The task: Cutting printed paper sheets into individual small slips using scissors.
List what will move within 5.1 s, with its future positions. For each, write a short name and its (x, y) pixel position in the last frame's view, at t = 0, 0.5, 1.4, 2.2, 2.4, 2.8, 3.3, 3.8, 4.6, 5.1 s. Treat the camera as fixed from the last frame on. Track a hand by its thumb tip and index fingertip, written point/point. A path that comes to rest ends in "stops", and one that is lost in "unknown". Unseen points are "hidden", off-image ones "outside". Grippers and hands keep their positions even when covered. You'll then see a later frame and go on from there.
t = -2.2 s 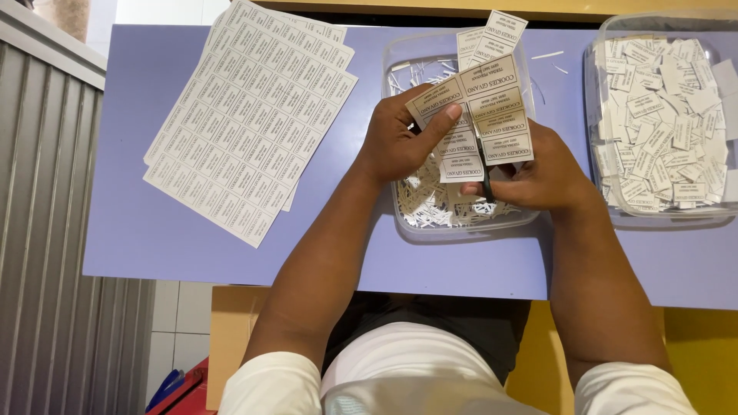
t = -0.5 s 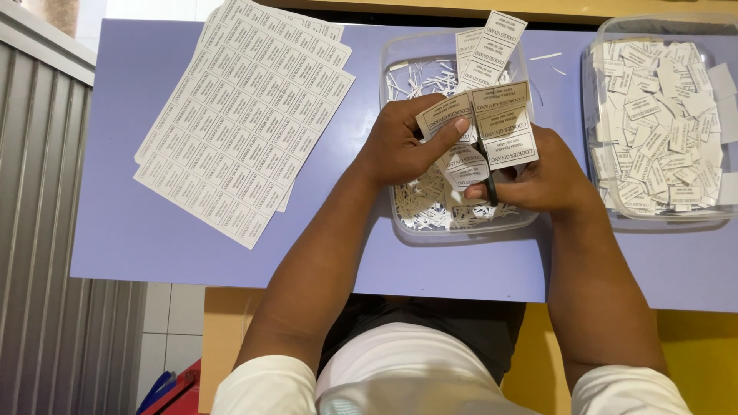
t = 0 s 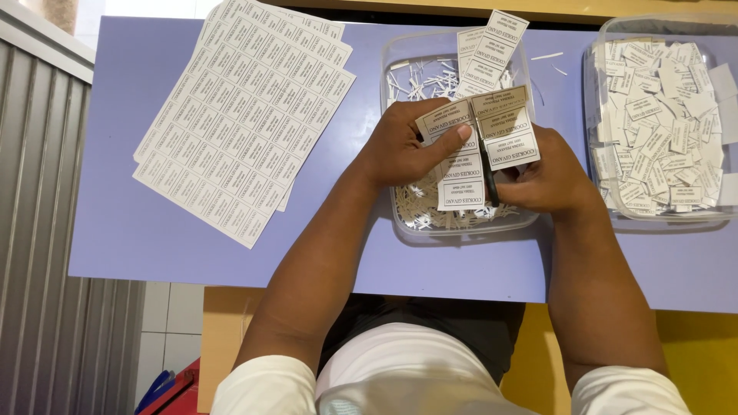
black and orange scissors: (488, 171) (487, 170) (484, 165) (506, 158) (535, 162) (577, 123) (538, 69) (570, 78) (498, 139) (495, 139)
printed label paper piece: (455, 144) (454, 149) (452, 157) (445, 97) (440, 94) (439, 80) (440, 78) (457, 94) (438, 64) (439, 74)
long printed label strip: (506, 128) (506, 131) (509, 105) (521, 128) (531, 145) (497, 133) (497, 133) (497, 133) hidden hidden
left hand: (463, 126)/(466, 138) (464, 129)/(468, 140) (463, 133)/(464, 146) (440, 80)/(439, 91) (440, 76)/(438, 86) (432, 71)/(422, 78) (455, 93)/(430, 68) (478, 115)/(477, 107) (487, 79)/(479, 68) (487, 89)/(478, 80)
right hand: (476, 188)/(494, 172) (471, 187)/(492, 172) (468, 182)/(489, 177) (523, 187)/(468, 158) (601, 164)/(469, 165) (671, 119)/(507, 118) (494, 99)/(516, 64) (513, 108)/(539, 71) (474, 175)/(475, 138) (472, 179)/(473, 149)

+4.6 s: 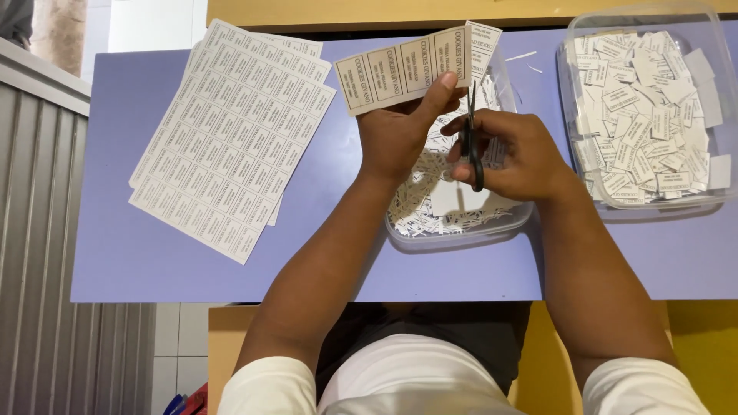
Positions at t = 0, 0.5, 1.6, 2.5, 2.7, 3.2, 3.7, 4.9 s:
black and orange scissors: (472, 138) (469, 138) (473, 139) (471, 135) (473, 135) (478, 135) (480, 132) (486, 129)
printed label paper piece: (404, 71) (406, 80) (410, 85) (407, 85) (413, 87) (422, 92) (424, 94) (429, 100)
left hand: (450, 81)/(446, 72) (451, 91)/(445, 83) (452, 90)/(455, 89) (452, 88)/(458, 87) (447, 92)/(454, 88) (454, 96)/(457, 102) (456, 97)/(455, 110) (464, 92)/(463, 100)
right hand: (450, 175)/(450, 139) (449, 179)/(450, 150) (445, 185)/(454, 155) (443, 178)/(456, 157) (443, 180)/(455, 157) (448, 183)/(462, 159) (448, 180)/(465, 159) (452, 167)/(467, 150)

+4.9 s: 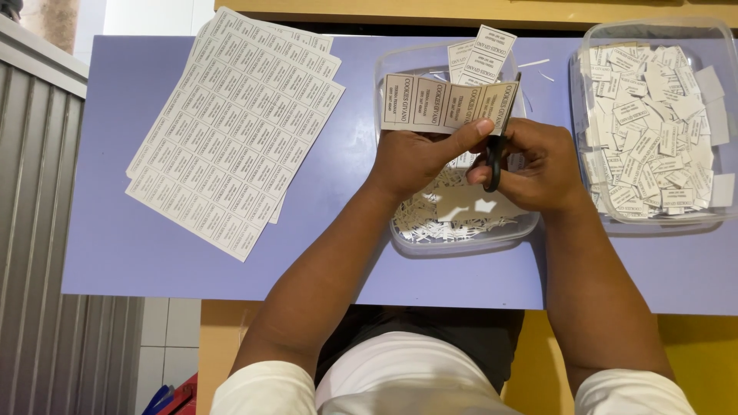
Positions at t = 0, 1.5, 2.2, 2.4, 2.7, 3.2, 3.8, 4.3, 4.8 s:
black and orange scissors: (500, 138) (490, 148) (492, 146) (499, 140) (497, 140) (490, 146) (480, 154) (486, 152) (489, 151)
printed label paper piece: (447, 106) (429, 94) (431, 95) (417, 82) (434, 97) (444, 57) (492, 66) (506, 73) (506, 80)
left hand: (485, 102)/(481, 108) (468, 100)/(481, 107) (472, 100)/(478, 98) (472, 107)/(470, 106) (462, 110)/(463, 97) (461, 102)/(441, 78) (455, 95)/(459, 85) (471, 98)/(469, 100) (474, 103)/(473, 110)
right hand: (463, 174)/(479, 157) (459, 193)/(471, 167) (462, 195)/(471, 165) (467, 194)/(471, 155) (470, 188)/(470, 148) (462, 187)/(464, 150) (459, 196)/(464, 171) (459, 190)/(466, 154) (459, 193)/(468, 166)

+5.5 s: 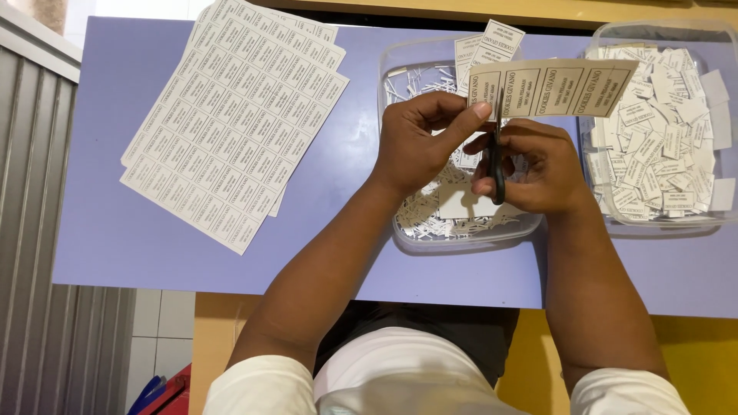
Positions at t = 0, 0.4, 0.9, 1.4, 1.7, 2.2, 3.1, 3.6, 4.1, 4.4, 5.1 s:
black and orange scissors: (497, 148) (496, 143) (499, 140) (502, 143) (502, 140) (494, 140) (509, 124) (508, 123) (525, 117) (498, 129) (495, 144)
printed label paper piece: (507, 90) (485, 92) (492, 98) (498, 104) (496, 103) (469, 90) (483, 115) (472, 129) (486, 123) (464, 81) (461, 82)
short printed label strip: hidden (558, 79) (559, 80) (569, 92) (559, 85) (552, 87) stops
left hand: (480, 108)/(477, 117) (481, 111)/(476, 119) (493, 119)/(488, 123) (496, 125)/(489, 127) (493, 124)/(487, 129) (476, 108)/(469, 109) (494, 120)/(473, 127) (467, 145)/(449, 142) (480, 129)/(484, 116) (466, 96)/(458, 83) (466, 97)/(455, 75)
right hand: (464, 190)/(479, 168) (463, 185)/(480, 166) (465, 179)/(487, 164) (464, 188)/(485, 170) (466, 181)/(486, 164) (464, 177)/(476, 154) (473, 155)/(488, 125) (477, 130)/(509, 100) (485, 127)/(515, 103) (463, 155)/(480, 121) (469, 185)/(470, 157)

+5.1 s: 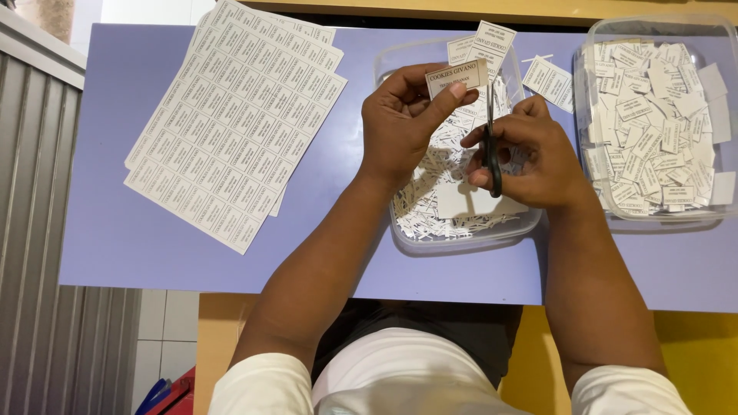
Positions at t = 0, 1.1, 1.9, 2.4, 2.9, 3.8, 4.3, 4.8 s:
printed label paper piece: (455, 80) (464, 96) (466, 94) (468, 99) (467, 98) (456, 90) (466, 92) (457, 79)
left hand: (461, 94)/(450, 72) (472, 110)/(462, 90) (473, 107)/(464, 89) (475, 110)/(465, 92) (472, 110)/(464, 92) (466, 101)/(451, 83) (462, 97)/(468, 87) (461, 95)/(460, 83)
right hand: (466, 181)/(468, 153) (466, 182)/(477, 160) (470, 187)/(471, 167) (469, 186)/(470, 155) (472, 184)/(475, 166) (467, 180)/(479, 167) (470, 176)/(469, 147) (469, 175)/(466, 147)

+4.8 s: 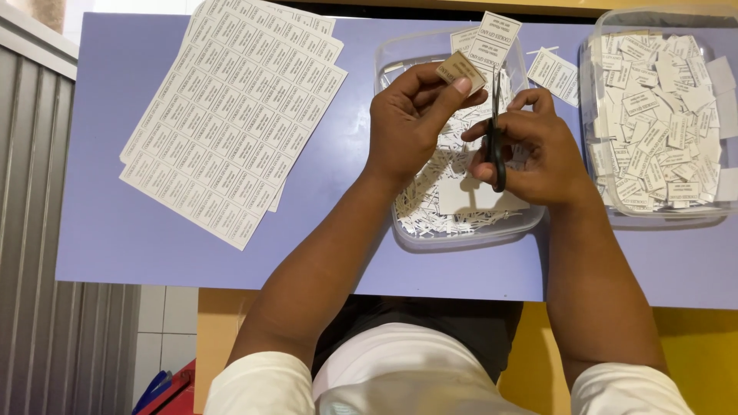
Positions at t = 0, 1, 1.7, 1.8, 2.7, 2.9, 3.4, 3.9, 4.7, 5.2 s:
printed label paper piece: (461, 73) (479, 85) (474, 83) (473, 83) (478, 94) (478, 98) (478, 104) (479, 106) (467, 90) (472, 91)
left hand: (465, 90)/(464, 76) (480, 104)/(467, 82) (477, 103)/(462, 78) (476, 103)/(461, 77) (482, 112)/(471, 87) (474, 98)/(469, 101) (477, 99)/(471, 113) (475, 100)/(473, 106) (475, 99)/(460, 90) (479, 101)/(465, 90)
right hand: (471, 172)/(469, 142) (481, 186)/(481, 169) (476, 188)/(473, 156) (473, 187)/(472, 155) (475, 188)/(475, 155) (473, 186)/(474, 156) (473, 188)/(477, 160) (469, 185)/(483, 167) (475, 180)/(477, 167) (478, 181)/(474, 163)

